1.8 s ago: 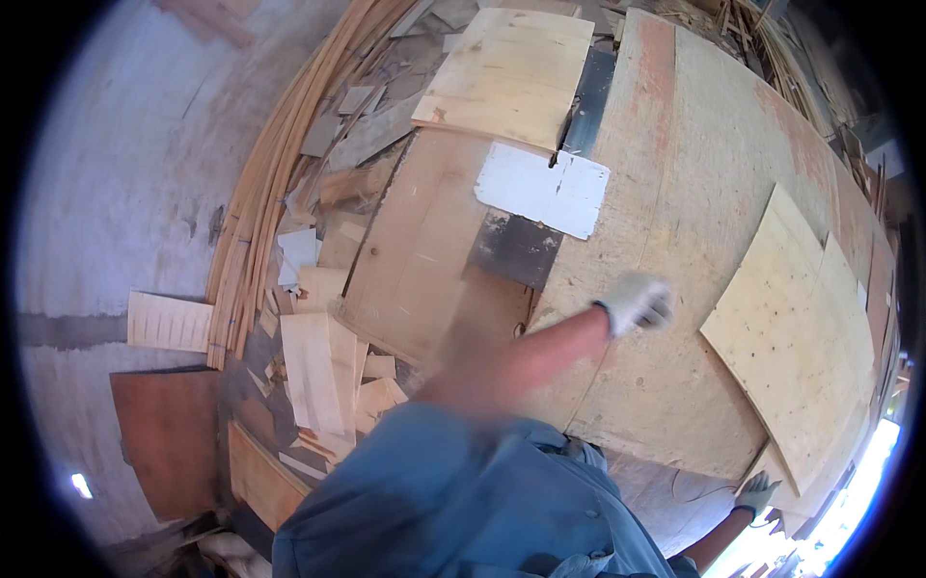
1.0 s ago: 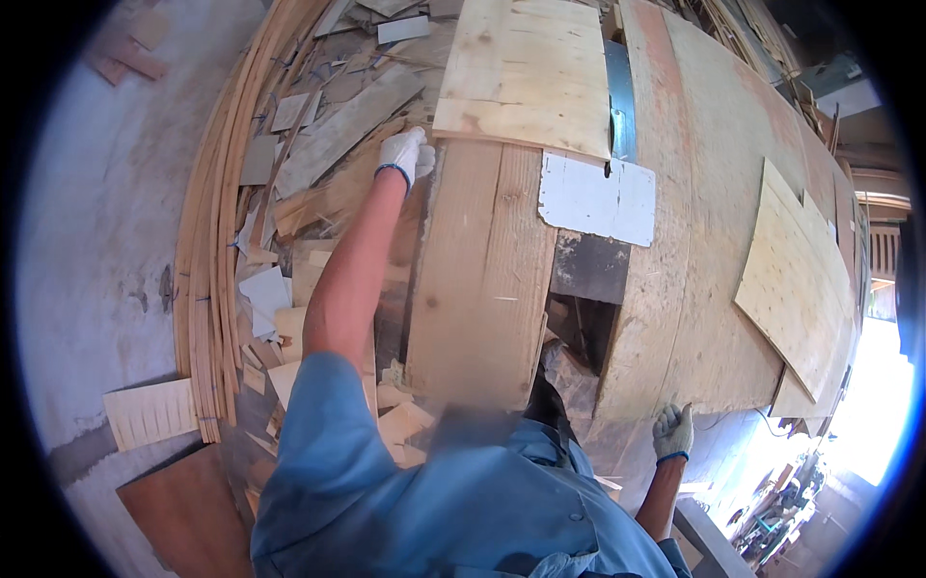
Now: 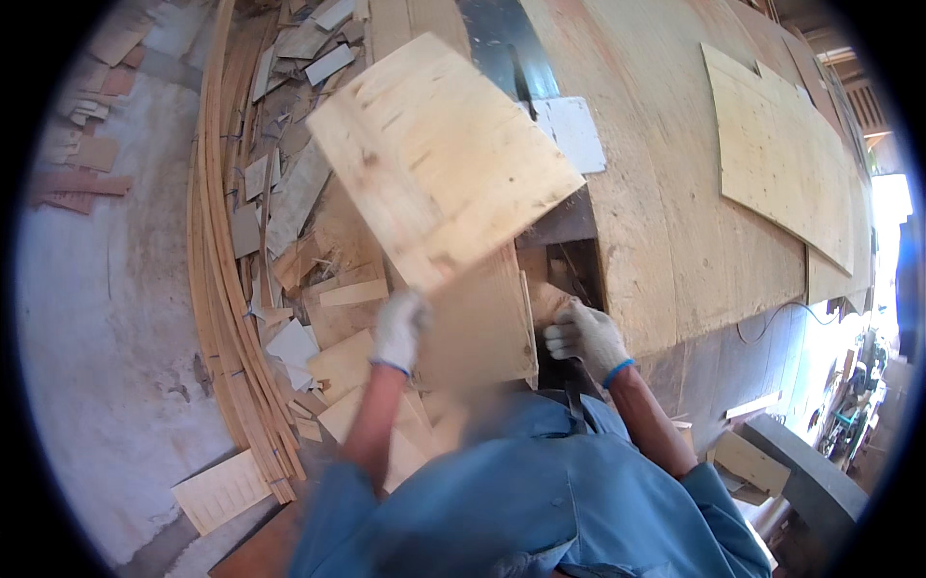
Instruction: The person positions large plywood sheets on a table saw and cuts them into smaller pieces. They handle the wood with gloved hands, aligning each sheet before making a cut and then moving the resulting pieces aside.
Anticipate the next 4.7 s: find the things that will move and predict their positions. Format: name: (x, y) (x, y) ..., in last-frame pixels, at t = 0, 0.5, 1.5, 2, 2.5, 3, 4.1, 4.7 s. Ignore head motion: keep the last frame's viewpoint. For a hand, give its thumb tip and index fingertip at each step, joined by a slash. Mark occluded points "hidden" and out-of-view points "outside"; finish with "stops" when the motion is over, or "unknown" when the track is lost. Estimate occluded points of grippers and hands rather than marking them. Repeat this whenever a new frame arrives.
small patched plywood panel: (438, 159) (526, 260) (514, 216) (515, 206) (512, 195) (511, 191) (509, 171) (507, 147)
left hand: (415, 298)/(418, 307) (504, 362)/(514, 347) (481, 299)/(478, 286) (481, 292)/(475, 281) (477, 274)/(471, 264) (448, 278)/(460, 262) (458, 251)/(459, 245) (452, 217)/(449, 213)
right hand: (577, 303)/(563, 322) (635, 308)/(624, 325) (645, 229)/(636, 232) (643, 224)/(636, 226) (637, 212)/(632, 214) (662, 230)/(646, 231) (598, 235)/(596, 235) (597, 199)/(593, 199)

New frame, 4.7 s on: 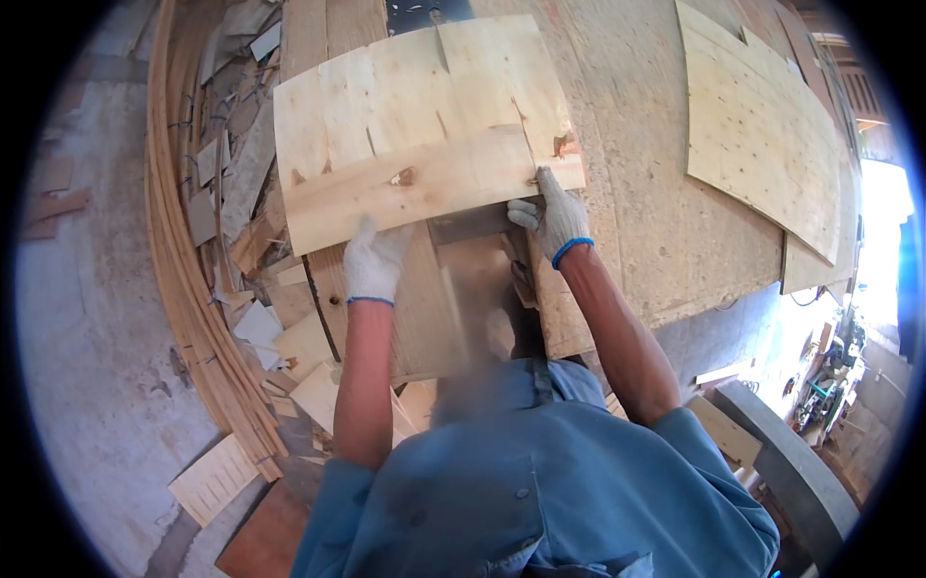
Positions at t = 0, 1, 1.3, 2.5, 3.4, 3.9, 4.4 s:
small patched plywood panel: (427, 127) (408, 78) (401, 72) (397, 41) (354, 34) (346, 59) (347, 111)
narrow plywood offcut: hidden hidden hidden hidden outside (622, 190) (614, 478)
left hand: (368, 213)/(370, 204) (356, 155)/(361, 148) (353, 144)/(357, 137) (350, 98)/(356, 96) (345, 76)/(352, 76) (331, 113)/(345, 109) (318, 183)/(332, 172)
right hand: (535, 181)/(532, 178) (525, 110)/(512, 117) (526, 99)/(511, 106) (505, 64)/(502, 67) (504, 20)/(500, 27) (678, 265)/(665, 274) (560, 485)/(569, 477)

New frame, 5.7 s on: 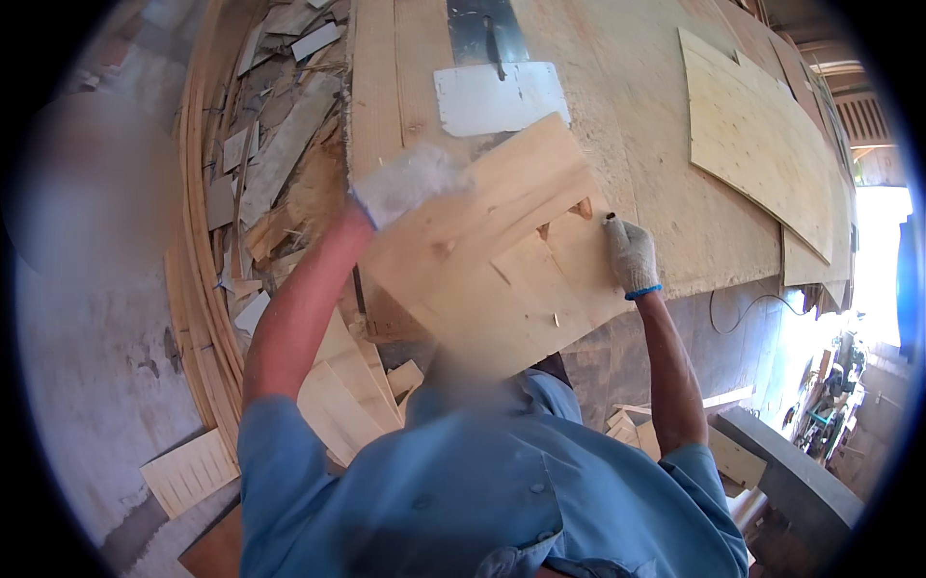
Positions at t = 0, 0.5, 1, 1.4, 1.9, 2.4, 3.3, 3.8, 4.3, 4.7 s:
small patched plywood panel: (499, 246) (561, 216) (565, 164) (573, 155) (575, 150) (577, 134) (578, 121) (567, 139) (519, 191) (452, 190)
left hand: (453, 182)/(456, 175) (449, 265)/(465, 270) (485, 210)/(492, 211) (495, 206)/(501, 205) (502, 210)/(504, 197) (499, 147)/(511, 158) (495, 124)/(504, 132) (496, 172)/(509, 178) (441, 286)/(466, 281) (368, 263)/(380, 257)
right hand: (608, 219)/(608, 229) (646, 208)/(643, 234) (646, 167)/(637, 183) (653, 154)/(644, 168) (654, 148)/(645, 165) (658, 133)/(652, 156) (662, 120)/(646, 131) (644, 150)/(633, 163) (567, 266)/(567, 267) (552, 231)/(565, 219)

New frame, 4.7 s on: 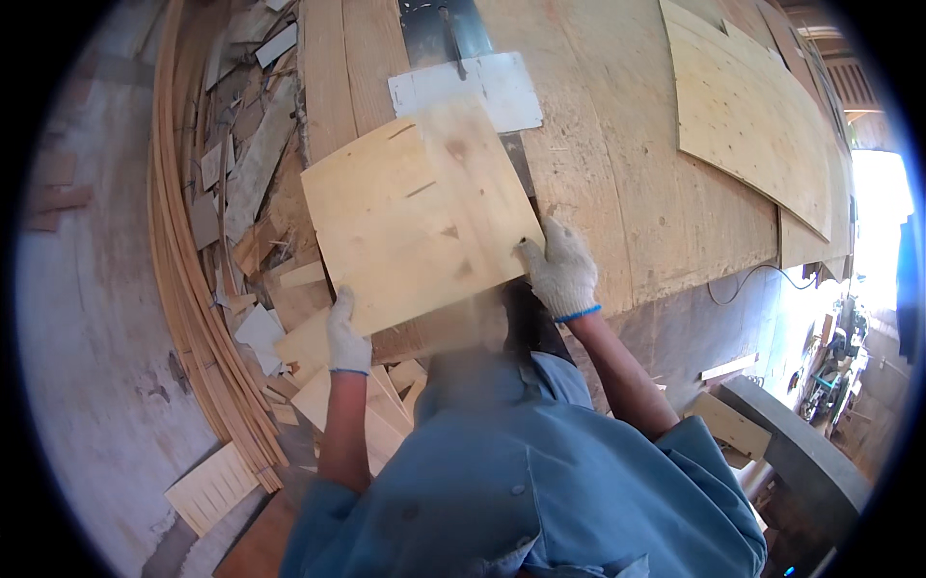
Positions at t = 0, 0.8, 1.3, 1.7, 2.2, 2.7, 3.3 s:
small patched plywood panel: (420, 210) (393, 169) (394, 162) (393, 155) (391, 163) (384, 151) (385, 148)
left hand: (345, 293)/(358, 281) (303, 229)/(316, 224) (300, 219)/(313, 216) (292, 207)/(304, 204) (298, 216)/(309, 214) (288, 198)/(299, 197) (288, 195)/(299, 195)
right hand: (528, 246)/(542, 229) (494, 215)/(492, 222) (491, 211)/(489, 211) (491, 189)/(488, 197) (507, 185)/(503, 193) (489, 172)/(490, 175) (494, 165)/(488, 175)

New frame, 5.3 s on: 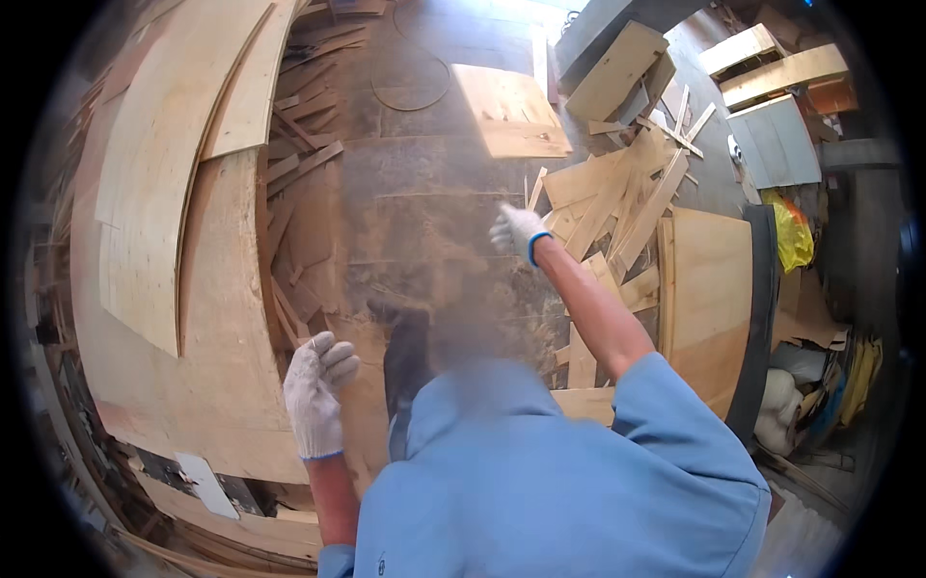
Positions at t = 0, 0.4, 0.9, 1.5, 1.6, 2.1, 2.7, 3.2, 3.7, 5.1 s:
large notched plywood sheet: (166, 159) (166, 159) (166, 159) (173, 179) (171, 179) (173, 176) (196, 189) (206, 217) (204, 239) (278, 319)
right hand: (496, 219)/(497, 222) (452, 262)/(459, 269) (293, 96)/(287, 112) (253, 59)/(261, 83) (253, 58)/(258, 78) outside/(313, 18) (308, 22)/(316, 38) (297, 23)/(315, 32) (299, 23)/(325, 38) (291, 121)/(317, 120)

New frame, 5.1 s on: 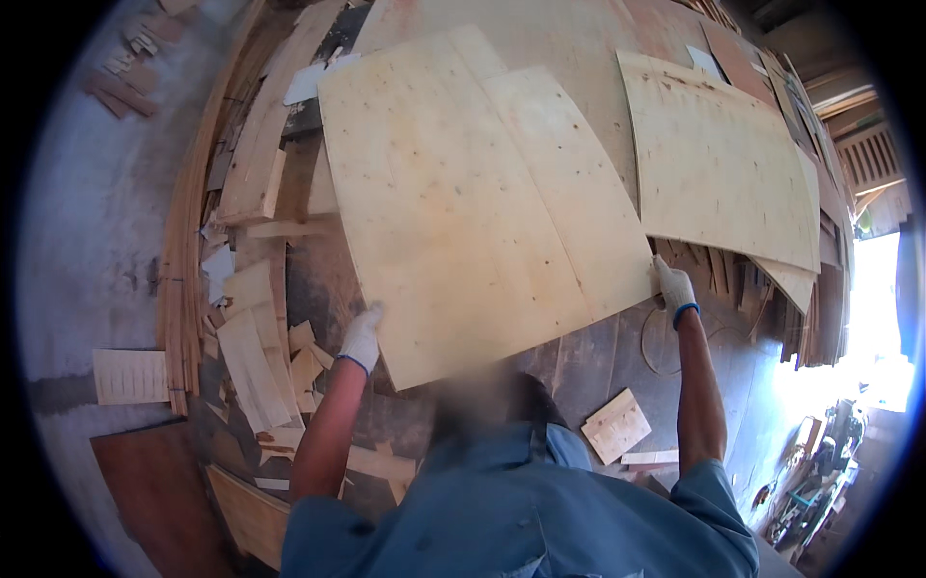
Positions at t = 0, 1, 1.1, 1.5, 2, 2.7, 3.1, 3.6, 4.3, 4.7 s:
large notched plywood sheet: (477, 210) (389, 270) (382, 269) (402, 254) (383, 267) (365, 257) (388, 248) (389, 236) (300, 253) (293, 247)
left hand: (378, 302)/(390, 302) (359, 425)/(372, 414) (348, 423)/(362, 412) (411, 445)/(413, 425) (356, 431)/(375, 426) (321, 414)/(338, 407) (377, 395)/(390, 388) (261, 311)/(276, 315) (222, 342)/(238, 345) (214, 332)/(228, 336)
right hand: (657, 255)/(653, 279) (447, 439)/(444, 433) (440, 430)/(444, 426) (458, 413)/(458, 408) (512, 346)/(510, 343) (470, 344)/(463, 339) (509, 385)/(493, 393) (498, 384)/(495, 387) (417, 361)/(421, 369) (403, 362)/(402, 372)

